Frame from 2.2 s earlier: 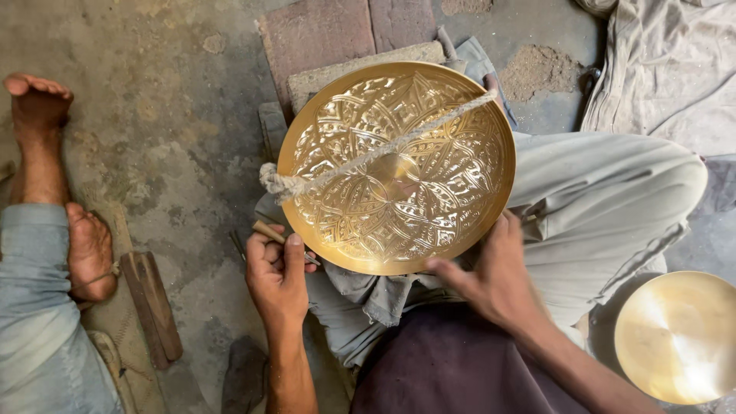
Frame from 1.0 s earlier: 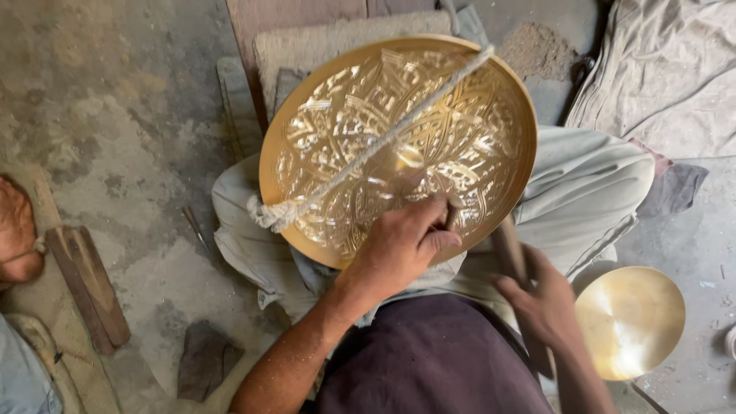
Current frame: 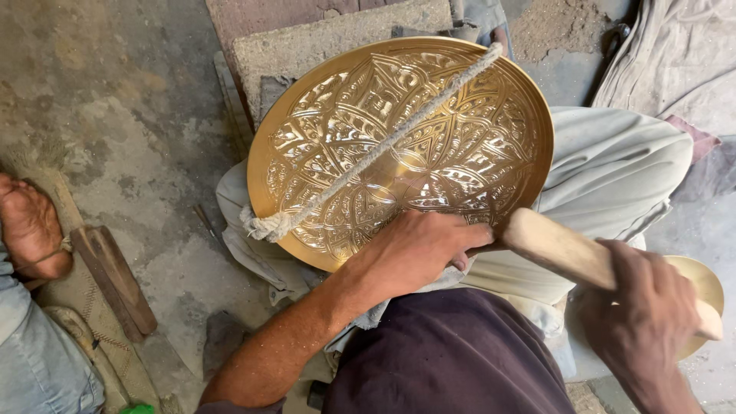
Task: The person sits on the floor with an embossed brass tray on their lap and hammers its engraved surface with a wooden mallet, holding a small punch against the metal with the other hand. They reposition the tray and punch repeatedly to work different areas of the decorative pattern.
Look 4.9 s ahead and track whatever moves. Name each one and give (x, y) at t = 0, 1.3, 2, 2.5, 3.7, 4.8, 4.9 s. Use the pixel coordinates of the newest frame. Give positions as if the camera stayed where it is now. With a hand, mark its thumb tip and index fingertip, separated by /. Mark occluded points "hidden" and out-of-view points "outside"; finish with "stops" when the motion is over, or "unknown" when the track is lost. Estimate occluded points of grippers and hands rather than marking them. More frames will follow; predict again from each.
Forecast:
wooden mallet: (604, 269) (609, 281) (575, 224) (549, 197) (536, 239) (559, 228) (595, 210)
small punch: (483, 240) (473, 251) (443, 221) (415, 217) (428, 219) (434, 218) (436, 219)
left hand: (462, 256)/(494, 236) (441, 261)/(470, 247) (444, 244)/(439, 225) (441, 242)/(423, 216) (435, 251)/(429, 227) (451, 244)/(438, 219) (450, 244)/(436, 219)
right hand: (592, 279)/(613, 252) (583, 294)/(606, 269) (605, 259)/(597, 198) (582, 229)/(573, 168) (582, 261)/(590, 211) (606, 243)/(600, 204) (614, 237)/(606, 192)

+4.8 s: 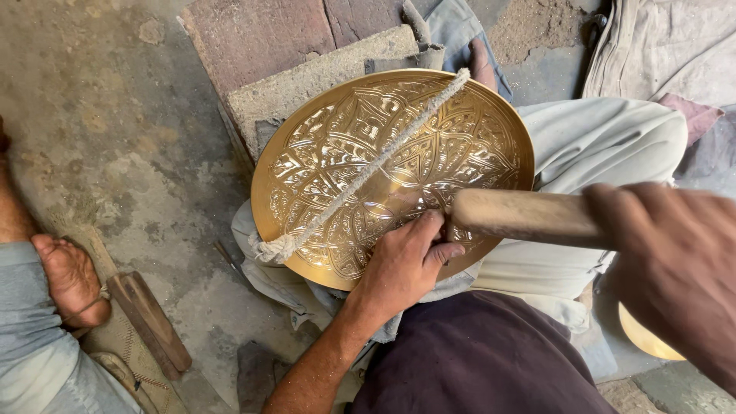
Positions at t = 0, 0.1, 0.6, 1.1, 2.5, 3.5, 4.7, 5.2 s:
wooden mallet: (569, 221) (601, 199) (578, 198) (552, 221) (607, 225) (643, 205) (623, 232) (600, 268)
small punch: (443, 227) (445, 228) (441, 230) (436, 231) (451, 243) (470, 233) (471, 238) (479, 250)
left hand: (463, 250)/(447, 227) (463, 250)/(446, 227) (457, 252)/(443, 226) (450, 255)/(437, 228) (457, 261)/(450, 236) (469, 258)/(469, 232) (472, 266)/(466, 234) (466, 269)/(470, 249)
right hand: (622, 230)/(608, 191) (628, 223)/(611, 179) (610, 237)/(612, 182) (593, 248)/(575, 199) (606, 261)/(590, 216) (633, 246)/(637, 198) (651, 260)/(639, 230) (615, 292)/(624, 257)

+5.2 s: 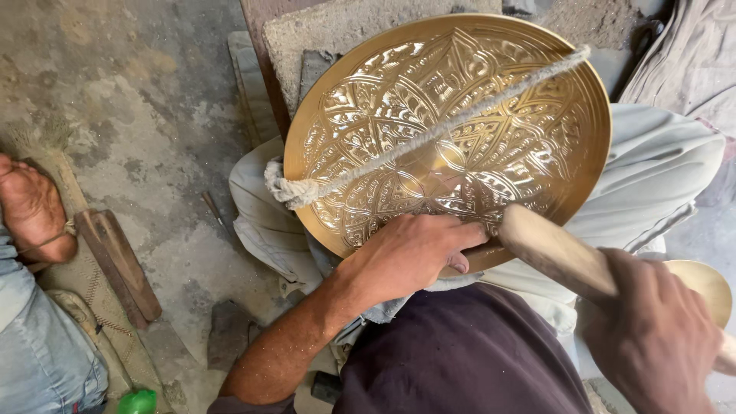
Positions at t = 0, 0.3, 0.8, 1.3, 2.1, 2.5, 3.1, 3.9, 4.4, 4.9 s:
embossed brass tray: (446, 143) (446, 143) (438, 182) (446, 159) (446, 152) (459, 152) stops
wooden mallet: (598, 276) (610, 251) (552, 289) (552, 289) (552, 289) (552, 289) (615, 250) (560, 226) (535, 260) (590, 208)
small punch: (483, 241) (336, 200) outside (252, 13) (280, 204) (273, 228) (344, 249) (404, 207) (426, 209) (397, 208)
knotted white rope: (428, 136) (428, 136) (413, 124) (437, 133) (437, 140) stops
left hand: (467, 259)/(474, 239) (373, 208)/(363, 199) outside (265, 27)/(275, 42) (277, 201)/(296, 184) (286, 232)/(288, 225) (369, 251)/(351, 246) (408, 232)/(403, 206) (413, 228)/(414, 215) (406, 234)/(397, 204)
right hand: (601, 300)/(618, 268) (584, 261)/(631, 245) (528, 44)/outside (558, 63)/(594, 39) (438, 235)/(534, 178) (650, 217)/(640, 217) (575, 245)/(588, 234) (555, 231)/(550, 183) (541, 276)/(540, 239) (539, 242)/(562, 207)

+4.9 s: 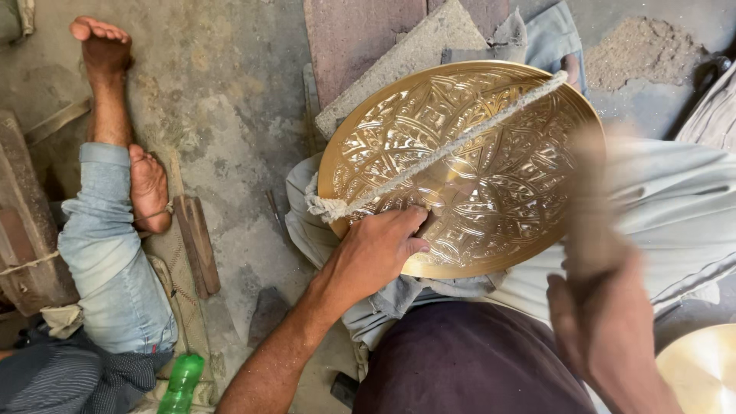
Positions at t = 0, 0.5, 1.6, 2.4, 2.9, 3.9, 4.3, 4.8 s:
wooden mallet: (592, 236) (579, 241) (613, 258) (558, 290) (546, 285) (495, 210) (484, 217) (449, 211)
small punch: (423, 221) (428, 224) (452, 236) (454, 238) (460, 241) (403, 248) stops
left hand: (428, 246)/(423, 217) (430, 244)/(425, 219) (449, 255)/(457, 220) (446, 261)/(456, 233) (448, 262)/(457, 236) (426, 248)/(408, 233) (426, 245)/(409, 230) (427, 243)/(408, 242)
right hand: (567, 276)/(596, 242) (576, 286)/(586, 239) (587, 299)/(628, 248) (567, 321)/(595, 271) (565, 333)/(575, 275) (550, 218)/(512, 162) (584, 237)/(543, 181) (592, 200)/(545, 149)

